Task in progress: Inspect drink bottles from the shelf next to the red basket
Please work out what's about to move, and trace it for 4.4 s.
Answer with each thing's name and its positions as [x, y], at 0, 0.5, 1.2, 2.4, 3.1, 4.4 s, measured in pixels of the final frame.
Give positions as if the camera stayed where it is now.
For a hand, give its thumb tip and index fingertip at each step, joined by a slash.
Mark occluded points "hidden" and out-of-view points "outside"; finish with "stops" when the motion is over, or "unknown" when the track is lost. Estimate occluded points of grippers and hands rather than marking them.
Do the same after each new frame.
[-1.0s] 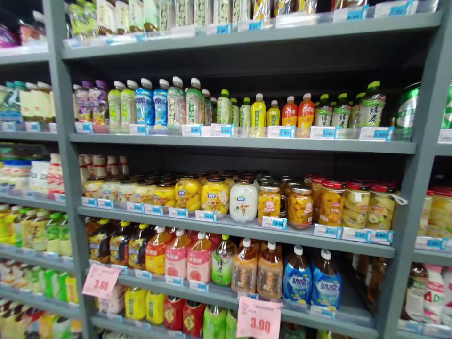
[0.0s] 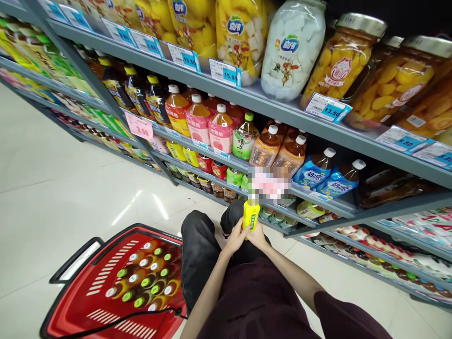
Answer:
yellow drink bottle with white cap: [251, 215] [253, 214] [251, 214] [244, 219] [225, 226] [218, 235]
left hand: [249, 226]/[250, 217] [244, 220]/[248, 218] [243, 220]/[247, 218] [240, 224]/[238, 213] [213, 218]/[230, 215] [205, 225]/[222, 224]
right hand: [242, 230]/[246, 221] [242, 228]/[246, 223] [242, 228]/[246, 223] [237, 233]/[244, 225] [235, 246]/[233, 228] [227, 263]/[226, 242]

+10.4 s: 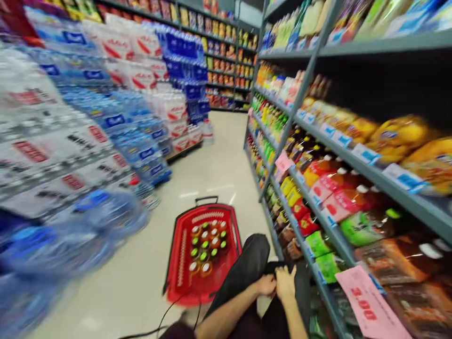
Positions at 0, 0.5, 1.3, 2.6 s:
left hand: [284, 283]/[284, 286] [279, 298]/[282, 298] [281, 291]/[285, 291] unknown
right hand: [280, 276]/[273, 271] [293, 278]/[291, 275] stops

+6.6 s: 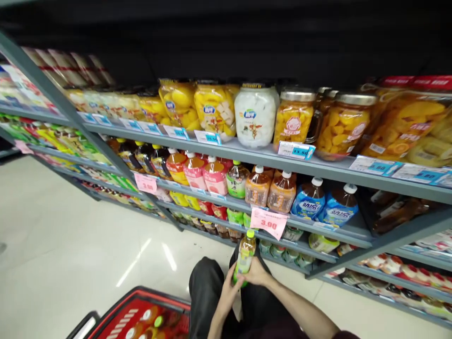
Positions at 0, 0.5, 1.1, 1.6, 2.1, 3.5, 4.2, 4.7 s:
left hand: [243, 274]/[240, 261] [245, 286]/[241, 267] [246, 287]/[240, 269] stops

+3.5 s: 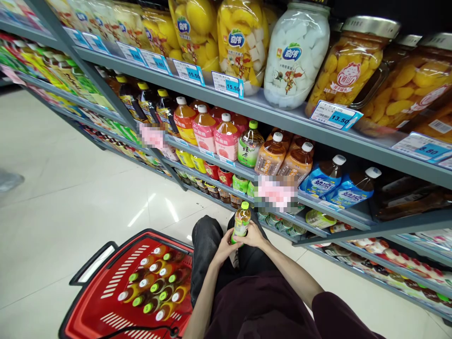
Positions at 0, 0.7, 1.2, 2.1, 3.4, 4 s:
green tea bottle with green cap: [241, 224] [241, 224] [241, 224] [255, 238] [251, 248] [254, 240]
left hand: [242, 243]/[237, 228] [242, 242]/[238, 228] [245, 244]/[237, 227] [249, 268]/[255, 247] [236, 259]/[256, 260] [257, 273]/[252, 252]
right hand: [235, 238]/[239, 233] [235, 237]/[238, 232] [235, 237]/[238, 231] [268, 203]/[251, 205] [271, 205]/[257, 207] [265, 204]/[254, 203]

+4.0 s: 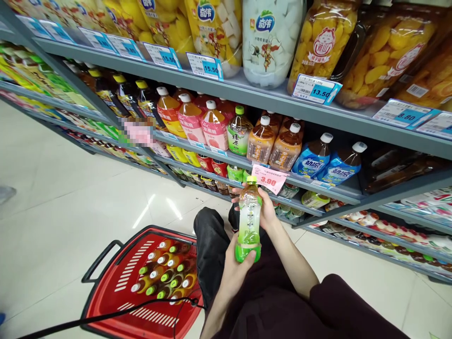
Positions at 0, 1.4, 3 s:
green tea bottle with green cap: [249, 221] [243, 226] [249, 235]
left hand: [252, 250]/[248, 233] [234, 243]/[244, 244] [250, 254]/[252, 264]
right hand: [256, 187]/[246, 188] [256, 192]/[247, 194] [259, 200]/[249, 202]

